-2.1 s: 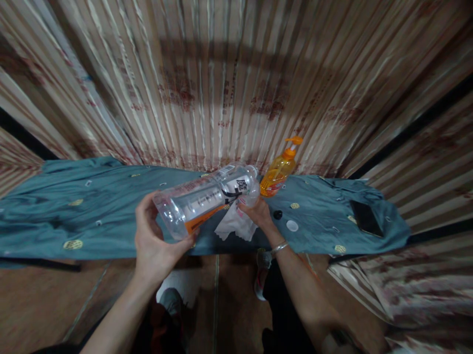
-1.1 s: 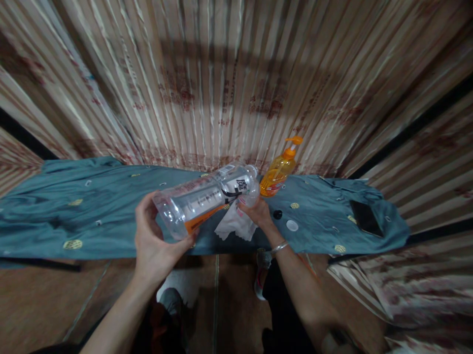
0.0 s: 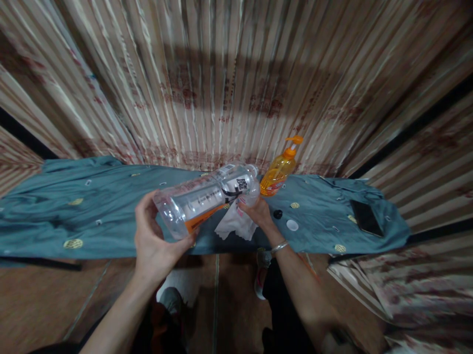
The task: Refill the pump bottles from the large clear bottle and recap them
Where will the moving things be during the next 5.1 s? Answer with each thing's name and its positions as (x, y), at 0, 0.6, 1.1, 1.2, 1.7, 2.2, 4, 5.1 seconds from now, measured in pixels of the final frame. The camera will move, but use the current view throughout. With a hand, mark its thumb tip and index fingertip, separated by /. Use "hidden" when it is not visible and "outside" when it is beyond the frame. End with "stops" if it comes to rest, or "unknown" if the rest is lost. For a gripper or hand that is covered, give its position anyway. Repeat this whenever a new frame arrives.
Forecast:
left hand: (198, 227)/(159, 192) (199, 225)/(160, 193) (198, 226)/(159, 193) (198, 225)/(159, 192) (198, 225)/(159, 192) (196, 226)/(159, 193) (199, 229)/(163, 202) (206, 231)/(164, 201)

